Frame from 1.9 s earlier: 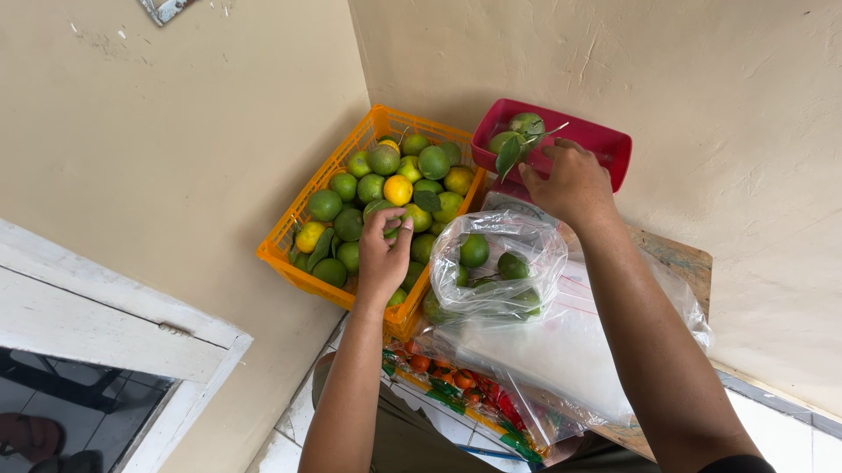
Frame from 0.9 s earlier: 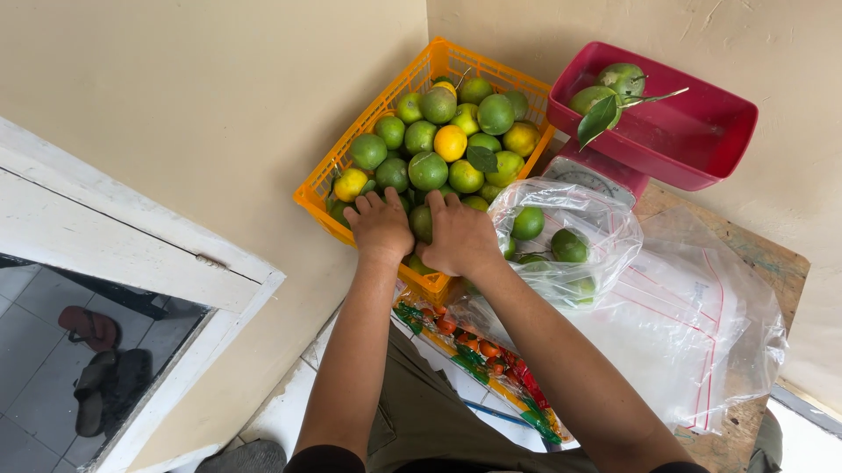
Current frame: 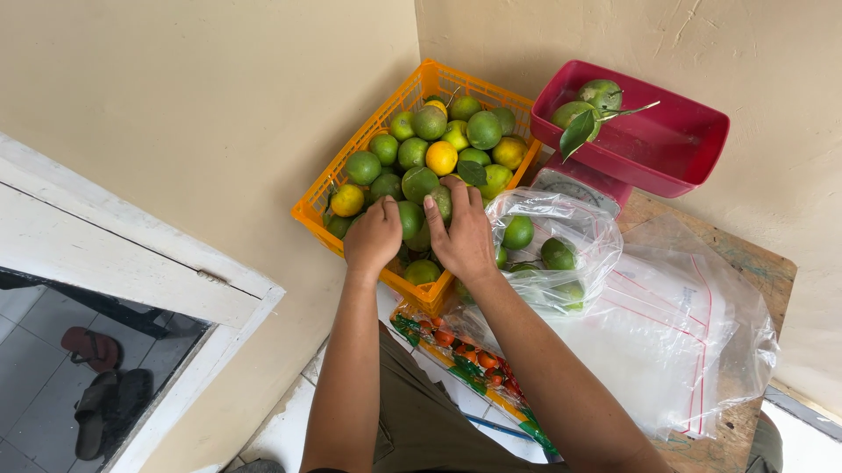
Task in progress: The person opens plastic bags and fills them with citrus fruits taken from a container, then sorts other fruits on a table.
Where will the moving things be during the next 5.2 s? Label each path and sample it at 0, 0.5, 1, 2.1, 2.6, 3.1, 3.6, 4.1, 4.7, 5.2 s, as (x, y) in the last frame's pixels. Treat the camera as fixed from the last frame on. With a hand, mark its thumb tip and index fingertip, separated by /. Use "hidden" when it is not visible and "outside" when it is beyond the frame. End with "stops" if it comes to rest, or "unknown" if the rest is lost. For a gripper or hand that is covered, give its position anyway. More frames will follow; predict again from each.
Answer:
dull green citrus fruit: (439, 205) (446, 208) (440, 209) (438, 214) (437, 215) (437, 215) (442, 206) (515, 206) (525, 210) (631, 150)
bright green citrus fruit: (407, 219) (393, 208) (393, 206) (394, 208) (394, 207) (394, 207) (392, 207) (415, 215) (441, 218) (441, 218)
left hand: (388, 198)/(394, 205) (407, 200)/(402, 196) (387, 200)/(393, 193) (398, 192)/(400, 184) (393, 190)/(400, 182) (377, 187)/(399, 183) (385, 188)/(397, 187) (391, 189)/(420, 201) (434, 206)/(426, 205) (436, 213)/(437, 219)
right hand: (430, 199)/(442, 181) (425, 215)/(461, 188) (453, 210)/(449, 189) (452, 210)/(440, 192) (451, 208)/(441, 193) (452, 208)/(440, 194) (461, 189)/(439, 187) (543, 189)/(513, 186) (552, 192)/(523, 192) (611, 149)/(646, 128)

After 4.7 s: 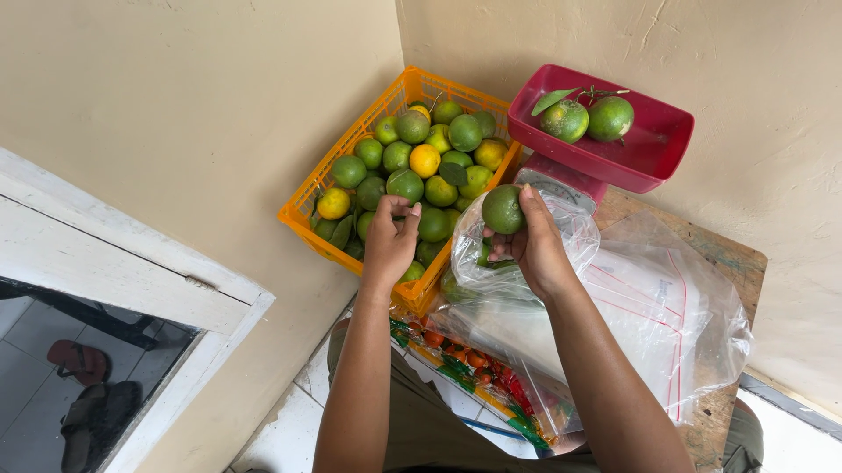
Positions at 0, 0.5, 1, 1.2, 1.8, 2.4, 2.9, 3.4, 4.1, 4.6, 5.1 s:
dull green citrus fruit: (504, 209) (600, 149) (572, 88) (573, 80) (565, 77) (563, 96) (556, 95) stops
bright green citrus fruit: (433, 225) (433, 225) (433, 225) (433, 225) (433, 225) (433, 225) (433, 225) (433, 225) (415, 211) (423, 202) (414, 207)
pale mottled green citrus fruit: hidden hidden hidden hidden hidden hidden (405, 237) (405, 237) (405, 237) (396, 217) (376, 203)
left hand: (416, 207)/(409, 206) (418, 213)/(420, 219) (431, 210)/(429, 205) (465, 189)/(459, 172) (469, 204)/(462, 186) (462, 200)/(454, 183) (397, 196)/(395, 188) (403, 252)/(401, 221) (405, 250)/(395, 212) (383, 200)/(392, 195) (396, 193)/(381, 185)
right hand: (527, 190)/(501, 192) (579, 148)/(612, 128) (554, 87)/(597, 65) (553, 89)/(591, 54) (551, 86)/(579, 61) (559, 100)/(573, 76) (497, 176)/(493, 158) (425, 241)/(411, 198) (409, 221)/(409, 197) (418, 223)/(422, 184) (407, 216)/(422, 189)

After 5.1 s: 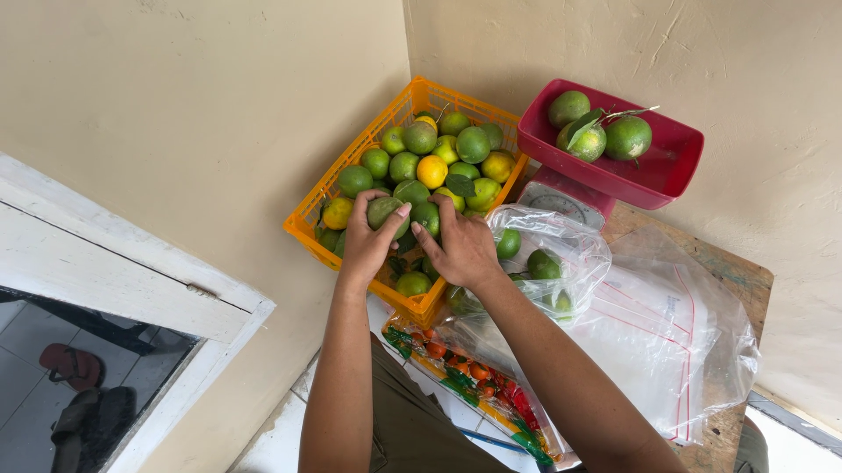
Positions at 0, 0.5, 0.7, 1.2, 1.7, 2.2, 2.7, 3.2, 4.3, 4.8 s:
bright green citrus fruit: (425, 219) (426, 223) (427, 221) (430, 220) (429, 218) (431, 217) (436, 222) (436, 221) (439, 226) (446, 217)
pale mottled green citrus fruit: (387, 215) (381, 208) (384, 212) (377, 212) (390, 211) (376, 207) (393, 222) (395, 226) (396, 225) (404, 230)
left hand: (407, 206)/(391, 197) (410, 217)/(373, 190) (417, 221)/(378, 195) (413, 218)/(374, 192) (421, 224)/(388, 193) (395, 217)/(373, 184) (416, 237)/(401, 199) (409, 223)/(405, 203) (419, 236)/(405, 207) (427, 234)/(413, 214)
right hand: (417, 228)/(432, 201) (421, 230)/(431, 203) (421, 226)/(431, 202) (427, 223)/(433, 203) (428, 222)/(434, 203) (429, 220)/(437, 201) (440, 217)/(438, 201) (441, 216)/(437, 199) (443, 221)/(440, 205) (459, 206)/(446, 196)

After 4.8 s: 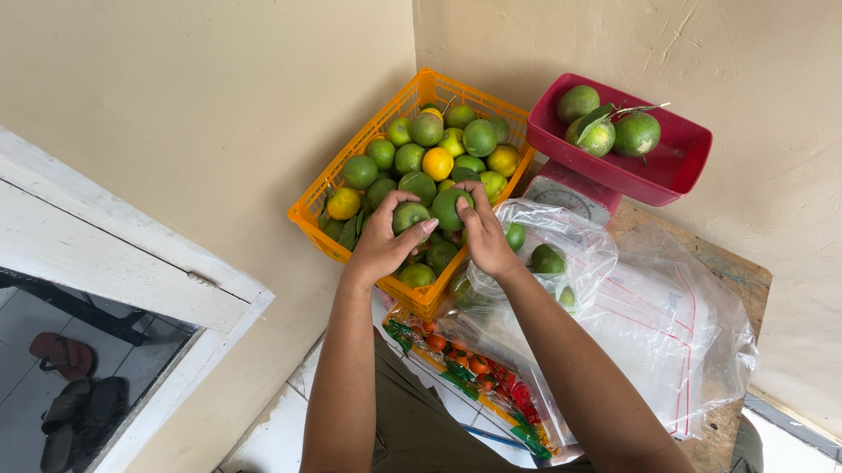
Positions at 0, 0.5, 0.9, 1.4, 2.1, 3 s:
bright green citrus fruit: (453, 209) (493, 190) (547, 202) (556, 216) (559, 203) (579, 104)
pale mottled green citrus fruit: (410, 221) (420, 227) (424, 240) (420, 244) (416, 237) (416, 237)
left hand: (434, 226)/(419, 206) (439, 228)/(425, 216) (437, 250)/(434, 227) (436, 257)/(428, 227) (484, 238)/(487, 218) (563, 152)/(554, 100)
right hand: (466, 199)/(452, 188) (505, 181)/(500, 169) (554, 197)/(555, 184) (563, 212)/(565, 200) (560, 201)/(572, 183) (563, 119)/(596, 87)

